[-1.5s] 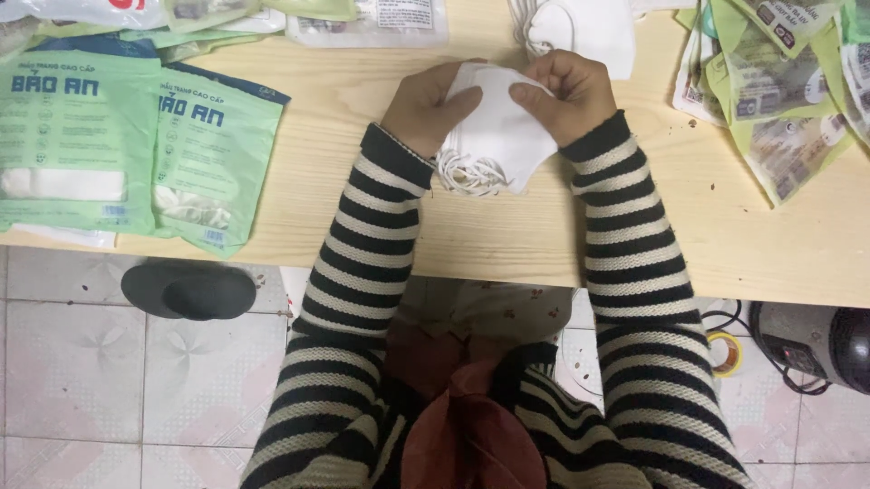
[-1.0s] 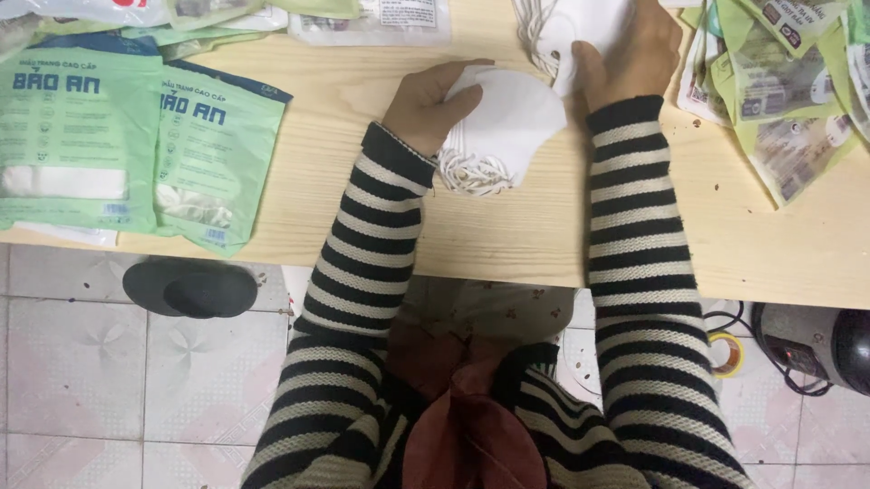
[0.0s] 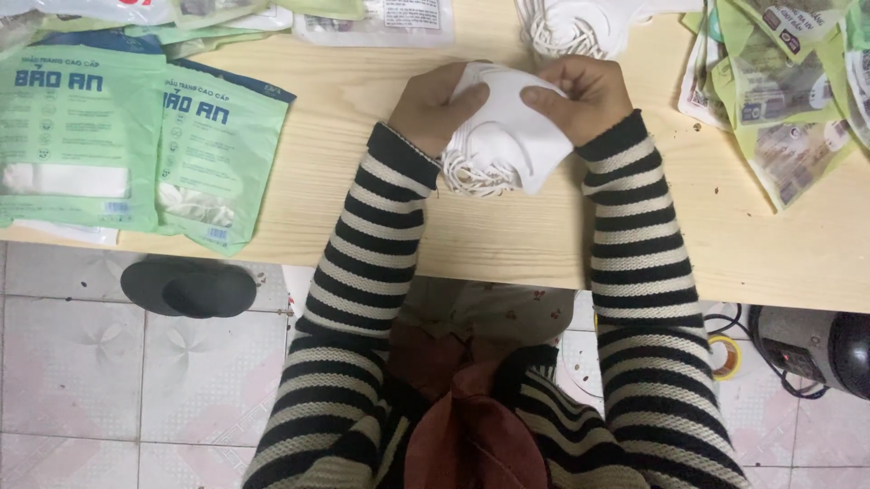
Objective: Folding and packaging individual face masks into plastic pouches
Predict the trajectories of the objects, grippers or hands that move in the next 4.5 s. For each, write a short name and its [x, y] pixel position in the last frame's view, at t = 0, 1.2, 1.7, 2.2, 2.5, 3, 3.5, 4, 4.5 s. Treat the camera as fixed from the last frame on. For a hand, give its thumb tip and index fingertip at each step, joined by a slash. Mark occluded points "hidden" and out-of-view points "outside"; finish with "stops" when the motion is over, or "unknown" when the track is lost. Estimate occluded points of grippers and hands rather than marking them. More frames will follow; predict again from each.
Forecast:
stack of white face masks: [498, 133] [499, 124] [513, 138] [496, 128] [501, 133] [502, 127] [496, 106] [517, 127] [521, 128]
white face mask: hidden [581, 12] [594, 37] [595, 67] [518, 117] hidden hidden hidden hidden
white face mask: hidden hidden hidden hidden [597, 30] [588, 43] [619, 46] [535, 114] [533, 119]
left hand: [484, 87]/[493, 69] [467, 89]/[473, 37] [477, 101]/[497, 90] [479, 78]/[491, 77] [487, 79]/[496, 81] [471, 79]/[477, 89] [449, 54]/[452, 38] [476, 65]/[500, 53] [490, 72]/[513, 57]
right hand: [524, 91]/[537, 93] outside [631, 45]/[637, 32] [643, 35]/[644, 40] [547, 79]/[561, 80] [585, 61]/[637, 9] [684, 7]/[707, 8] [558, 65]/[575, 61] [554, 70]/[570, 66]

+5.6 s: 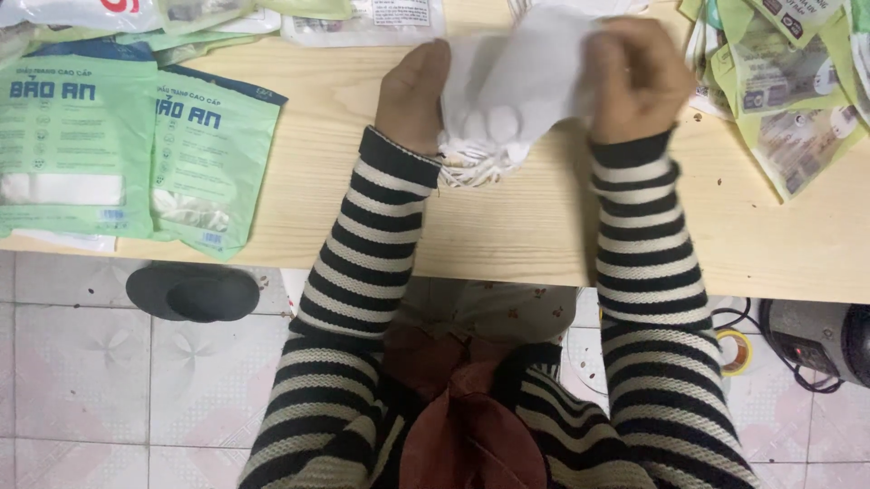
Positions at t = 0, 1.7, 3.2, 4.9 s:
stack of white face masks: [484, 120] [500, 111] [499, 113] [495, 118]
left hand: [444, 48]/[455, 70] [455, 59]/[473, 41] [450, 50]/[478, 55] [454, 88]/[459, 20]

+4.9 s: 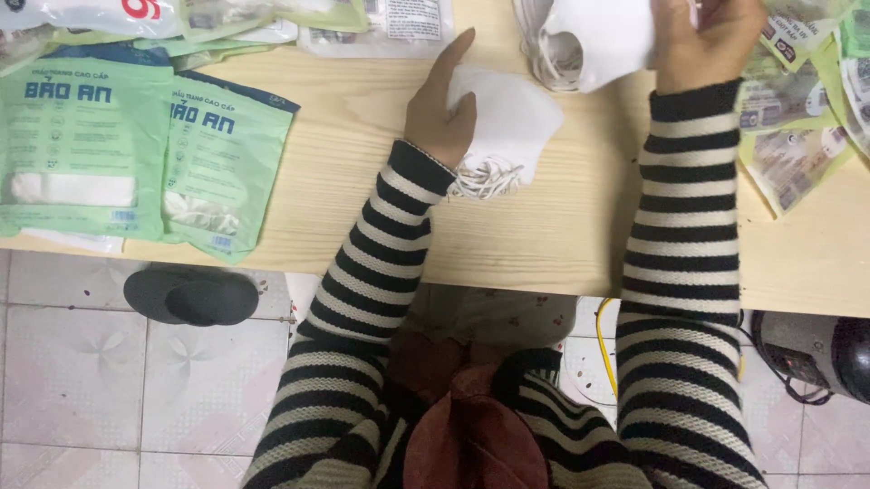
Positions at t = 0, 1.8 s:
left hand: [461, 100]/[468, 35] [470, 79]/[473, 61]

